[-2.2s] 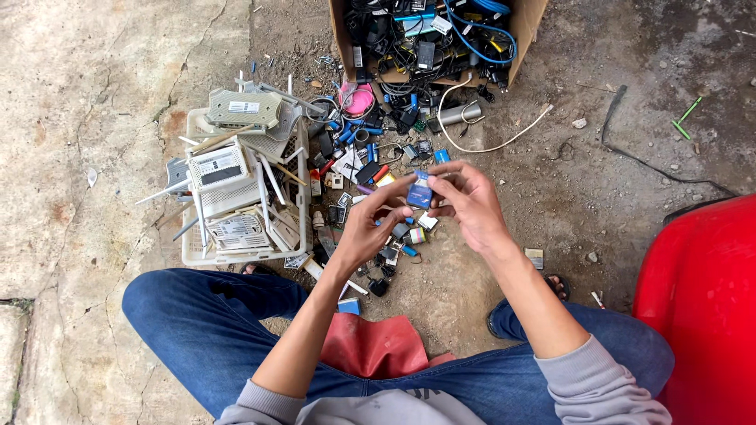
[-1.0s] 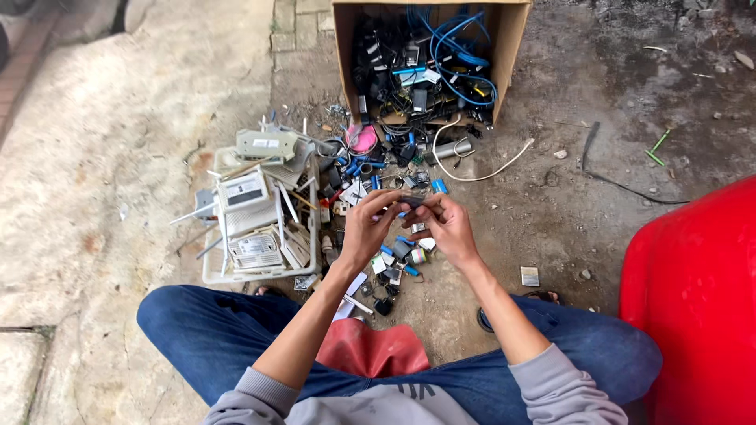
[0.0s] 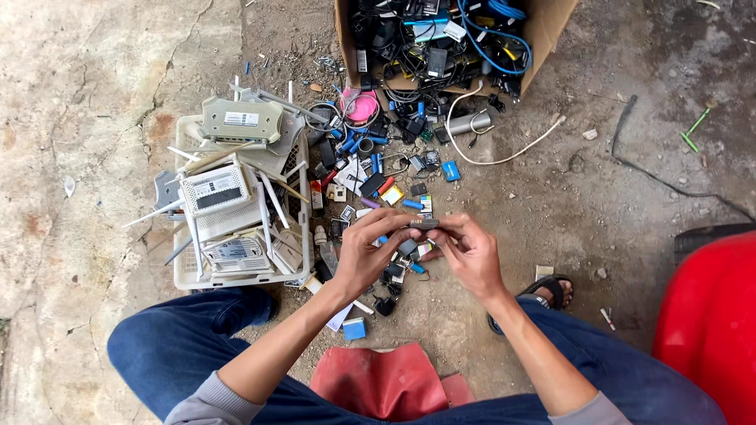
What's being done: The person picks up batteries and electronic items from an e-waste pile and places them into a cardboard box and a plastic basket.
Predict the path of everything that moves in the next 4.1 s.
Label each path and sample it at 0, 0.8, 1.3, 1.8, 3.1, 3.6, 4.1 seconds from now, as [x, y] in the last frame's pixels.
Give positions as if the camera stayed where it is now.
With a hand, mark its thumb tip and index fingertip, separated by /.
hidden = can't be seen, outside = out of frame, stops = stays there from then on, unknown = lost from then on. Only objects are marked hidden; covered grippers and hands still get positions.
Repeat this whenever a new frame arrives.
dark blue flat phone battery: [424, 224] [431, 141] [434, 29] hidden hidden hidden hidden
bright blue flat phone battery: [450, 170] [450, 170] [450, 170] [450, 170] [447, 174] [419, 172] [459, 175]
left hand: [420, 228]/[422, 217] [414, 159]/[412, 145] [378, 183]/[378, 176] [371, 197]/[370, 194] [366, 230]/[367, 224] [378, 204]/[380, 196] [449, 182]/[443, 162]
right hand: [436, 233]/[434, 224] [436, 156]/[435, 155] [434, 44]/[434, 44] unknown

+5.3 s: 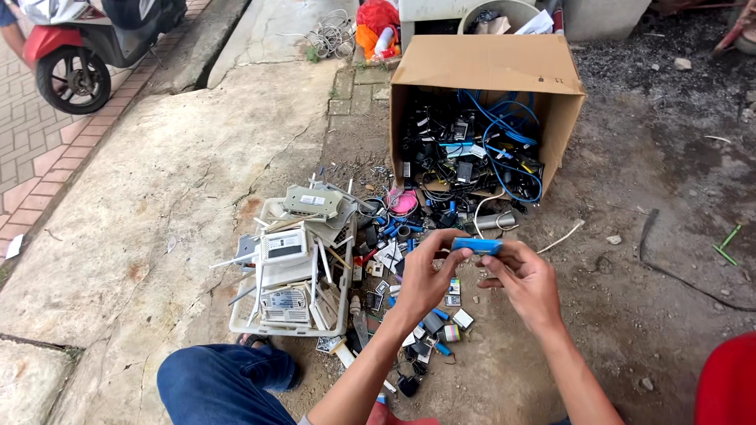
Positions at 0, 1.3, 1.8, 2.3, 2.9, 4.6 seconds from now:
bright blue flat phone battery: [476, 246] [479, 259] [482, 261] [477, 259] [449, 272] [477, 133]
left hand: [469, 250]/[466, 233] [476, 264]/[475, 244] [481, 268]/[480, 250] [469, 260]/[464, 243] [444, 272]/[441, 262] [364, 338]/[382, 348]
right hand: [484, 260]/[488, 250] [485, 267]/[488, 256] [487, 269]/[489, 256] [483, 277]/[491, 257] [454, 285]/[457, 268] [469, 178]/[467, 177]

